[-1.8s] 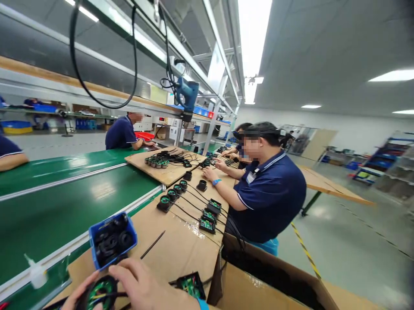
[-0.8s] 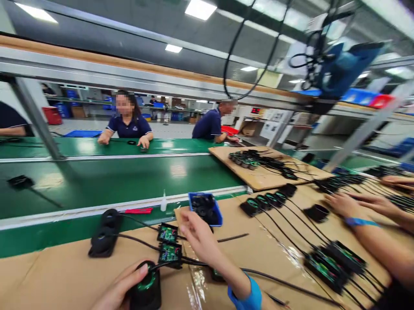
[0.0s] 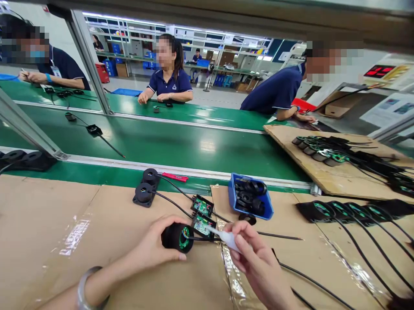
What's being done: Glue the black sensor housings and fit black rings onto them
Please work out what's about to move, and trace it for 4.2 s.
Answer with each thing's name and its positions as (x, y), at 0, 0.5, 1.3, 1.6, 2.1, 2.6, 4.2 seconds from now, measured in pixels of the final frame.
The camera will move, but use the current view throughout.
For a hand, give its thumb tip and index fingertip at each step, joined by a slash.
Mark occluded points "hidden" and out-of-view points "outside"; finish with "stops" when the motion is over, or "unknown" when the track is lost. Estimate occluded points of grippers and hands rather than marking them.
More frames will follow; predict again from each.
black sensor housing with cabled circuit box: (178, 238) (180, 242) (181, 241) (182, 240) (182, 241) (182, 241) (188, 253)
small white glue bottle: (230, 240) (240, 254) (229, 260) (225, 261) (220, 262) (221, 265) hidden
left hand: (185, 260)/(188, 227) (182, 259)/(189, 232) (178, 249)/(189, 232) (178, 248)/(189, 232) (178, 248)/(189, 232) (178, 248)/(189, 232) (200, 284)/(192, 245)
right hand: (236, 230)/(232, 234) (238, 253)/(238, 245) (220, 262)/(222, 243) (216, 263)/(218, 245) (212, 261)/(213, 249) (211, 266)/(213, 254) unknown

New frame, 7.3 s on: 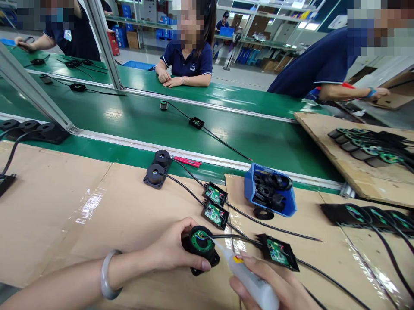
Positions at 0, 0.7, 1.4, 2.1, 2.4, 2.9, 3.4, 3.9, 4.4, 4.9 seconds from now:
black sensor housing with cabled circuit box: (201, 245) (191, 229) (197, 230) (205, 240) (198, 230) (200, 229) (201, 228) (203, 227) (200, 227) (196, 232)
black plastic ring cap: hidden hidden hidden hidden (195, 225) (200, 225) (201, 225) (203, 223) (200, 224) (198, 230)
left hand: (211, 276)/(201, 238) (196, 245)/(205, 220) (208, 252)/(202, 214) (217, 221)/(227, 216) (203, 237)/(202, 218) (206, 239)/(205, 233) (206, 237)/(209, 232) (207, 231)/(209, 236) (208, 243)/(204, 241) (200, 216)/(200, 218)

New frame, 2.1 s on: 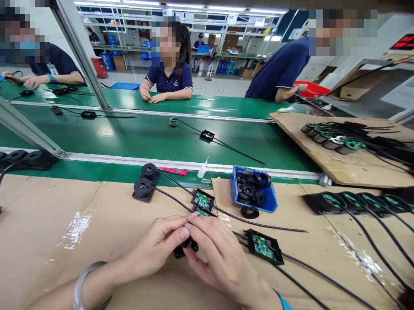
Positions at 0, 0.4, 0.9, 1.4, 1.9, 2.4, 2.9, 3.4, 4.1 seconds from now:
black sensor housing with cabled circuit box: (185, 246) (184, 239) (186, 237) (188, 236) (190, 235) (188, 235) (185, 241) stops
black plastic ring cap: hidden (180, 234) (186, 233) (187, 233) (189, 231) (188, 232) (187, 239) stops
left hand: (194, 226)/(206, 221) (188, 245)/(186, 226) (191, 246)/(191, 240) (193, 245)/(195, 240) (192, 239)/(195, 243) (195, 250)/(192, 249) (187, 225)/(188, 227) (189, 224)/(184, 230) (188, 231)/(189, 228)
right hand: (194, 243)/(185, 228) (206, 236)/(204, 234) (213, 236)/(205, 237) (215, 238)/(206, 238) (217, 237)/(206, 237) (216, 246)/(204, 243) (193, 236)/(182, 234) (193, 231)/(181, 234) (191, 233)/(184, 230)

